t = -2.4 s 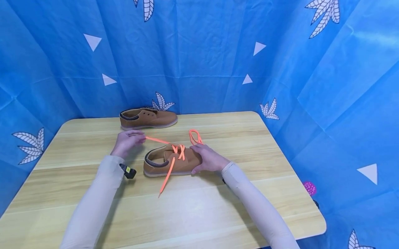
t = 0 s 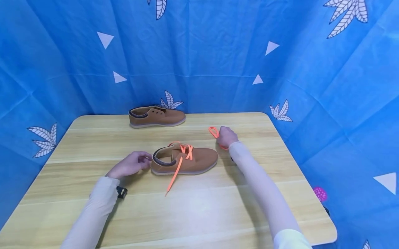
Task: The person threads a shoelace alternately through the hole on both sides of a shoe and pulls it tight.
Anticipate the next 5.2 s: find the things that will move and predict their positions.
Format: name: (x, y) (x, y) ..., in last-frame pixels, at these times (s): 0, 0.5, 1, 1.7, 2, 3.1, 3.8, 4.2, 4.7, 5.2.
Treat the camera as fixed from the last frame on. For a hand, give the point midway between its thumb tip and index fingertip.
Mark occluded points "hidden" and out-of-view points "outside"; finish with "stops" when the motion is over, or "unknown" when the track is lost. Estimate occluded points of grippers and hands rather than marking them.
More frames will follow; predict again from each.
brown leather shoe: (183, 160) (184, 161) (184, 158) (183, 151) stops
brown leather shoe: (157, 118) (157, 118) (157, 118) (157, 118) (157, 118) (157, 118) (158, 120) (156, 115) (161, 108) (173, 128)
left hand: (148, 162) (154, 169) (153, 167) (140, 147) (129, 131) (123, 124) (124, 120) (124, 116) (129, 113) (143, 135)
right hand: (217, 139) (210, 157) (207, 157) (203, 139) (188, 116) (184, 113) (182, 117) (180, 115) (188, 107) (203, 128)

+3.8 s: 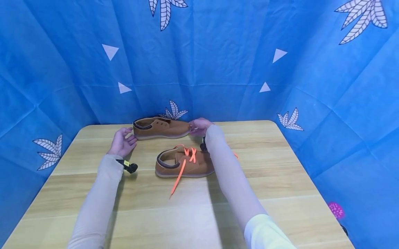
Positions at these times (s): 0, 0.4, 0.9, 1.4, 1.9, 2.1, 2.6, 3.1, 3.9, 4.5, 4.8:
brown leather shoe: (186, 163) (186, 163) (186, 163) (186, 163) (186, 163) (186, 163) (187, 161) (185, 150) stops
brown leather shoe: (162, 129) (160, 125) (165, 118) (177, 140) (190, 180) (191, 189) (191, 186) (186, 173) (185, 179) stops
orange shoelace: (236, 155) (236, 155) (236, 155) (236, 155) (236, 155) (236, 155) (236, 155) (236, 155) (236, 155) (236, 155) (227, 157)
left hand: (128, 130) (128, 125) (133, 123) (146, 147) (156, 187) (158, 195) (160, 191) (157, 173) (155, 185) (148, 166) (164, 158)
right hand: (186, 126) (185, 124) (193, 117) (208, 139) (218, 177) (219, 187) (218, 185) (210, 174) (211, 179) (229, 151) (228, 155)

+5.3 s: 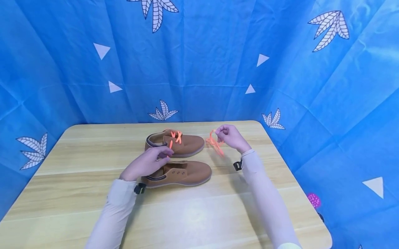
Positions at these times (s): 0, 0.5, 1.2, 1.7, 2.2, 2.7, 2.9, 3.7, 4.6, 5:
orange shoelace: (214, 142) (201, 116) (185, 151) (191, 153) (190, 161) (196, 178) (200, 187) (190, 186) (181, 193) (185, 191)
left hand: (168, 157) (170, 154) (177, 157) (158, 162) (141, 166) (135, 170) (138, 171) (149, 175) (170, 181) (176, 172)
right hand: (214, 134) (202, 120) (185, 151) (212, 155) (232, 162) (242, 184) (240, 187) (167, 173) (172, 188) (178, 185)

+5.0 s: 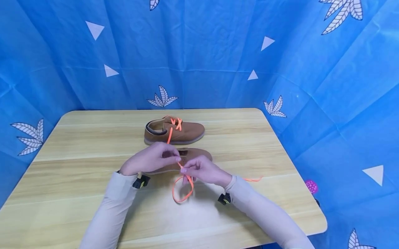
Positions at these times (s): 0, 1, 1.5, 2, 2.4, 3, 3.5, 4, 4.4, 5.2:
left hand: (176, 161) (176, 162) (181, 163) (182, 162) (181, 161) (180, 162) (181, 162) (181, 162) (180, 161) (182, 147)
right hand: (178, 174) (182, 170) (180, 166) (183, 167) (186, 162) (182, 169) (181, 167) (180, 165) (182, 162) (178, 151)

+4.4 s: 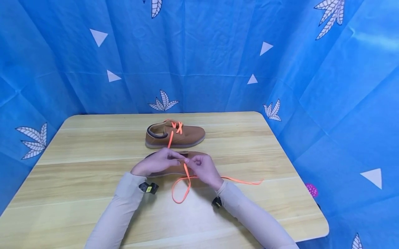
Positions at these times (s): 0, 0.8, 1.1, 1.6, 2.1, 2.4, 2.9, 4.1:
left hand: (181, 163) (182, 148) (177, 148) (179, 152) stops
right hand: (183, 163) (179, 153) (181, 146) (184, 137) (185, 156) (187, 160) (183, 157) (180, 145)

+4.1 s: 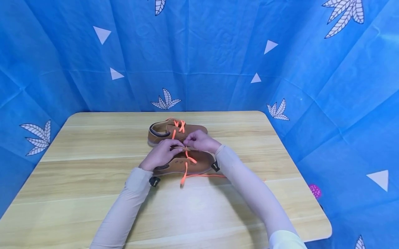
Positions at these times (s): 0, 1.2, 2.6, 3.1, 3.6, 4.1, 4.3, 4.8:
left hand: (182, 150) (182, 151) (178, 152) (187, 177) stops
right hand: (182, 144) (185, 122) (186, 145) (184, 145) (182, 144) (182, 139) (182, 138) (181, 135)

